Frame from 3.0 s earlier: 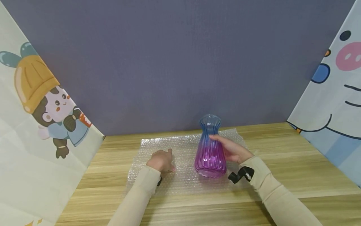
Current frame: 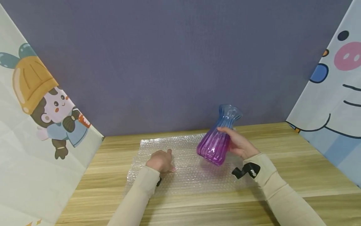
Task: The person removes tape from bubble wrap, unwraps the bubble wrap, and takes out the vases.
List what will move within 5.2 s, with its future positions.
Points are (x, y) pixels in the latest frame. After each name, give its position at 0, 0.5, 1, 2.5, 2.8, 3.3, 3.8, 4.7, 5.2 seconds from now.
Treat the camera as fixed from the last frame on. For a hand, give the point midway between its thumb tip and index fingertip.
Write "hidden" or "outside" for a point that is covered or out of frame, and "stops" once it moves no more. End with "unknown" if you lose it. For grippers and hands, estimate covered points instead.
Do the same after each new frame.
blue and purple glass vase: (219, 137) (222, 136) (225, 134) (229, 133) (230, 132) (232, 132) (234, 130) (238, 129) (240, 128)
right hand: (220, 129) (223, 128) (226, 124) (228, 125) (230, 125) (231, 125) (233, 123) (238, 121) (240, 121)

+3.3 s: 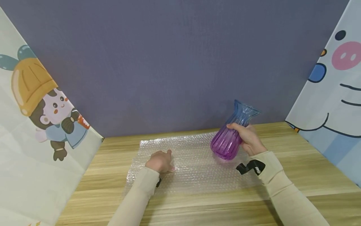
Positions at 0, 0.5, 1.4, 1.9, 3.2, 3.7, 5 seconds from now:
blue and purple glass vase: (234, 132) (235, 131) (240, 129) (242, 128) (246, 127) (249, 126) (259, 125)
right hand: (232, 125) (235, 123) (240, 121) (241, 121) (244, 121) (247, 120) (259, 119)

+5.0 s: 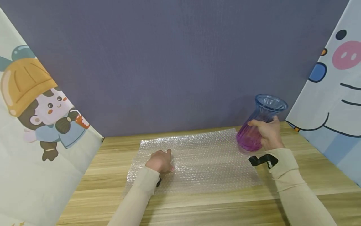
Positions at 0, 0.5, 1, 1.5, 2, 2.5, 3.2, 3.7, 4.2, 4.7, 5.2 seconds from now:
blue and purple glass vase: (258, 124) (268, 142) (273, 162) (275, 163) (277, 159) (278, 159) (279, 160) (278, 160) (276, 159) stops
left hand: (173, 161) (167, 172) (161, 181) stops
right hand: (258, 118) (267, 135) (272, 155) (273, 157) (275, 154) (277, 154) (278, 154) (277, 153) (274, 152) stops

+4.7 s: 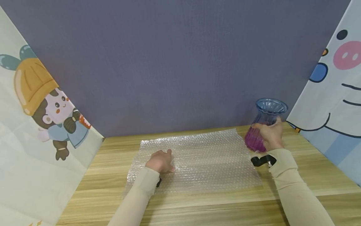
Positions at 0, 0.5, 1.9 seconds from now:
right hand: (261, 121) (261, 120) (252, 107)

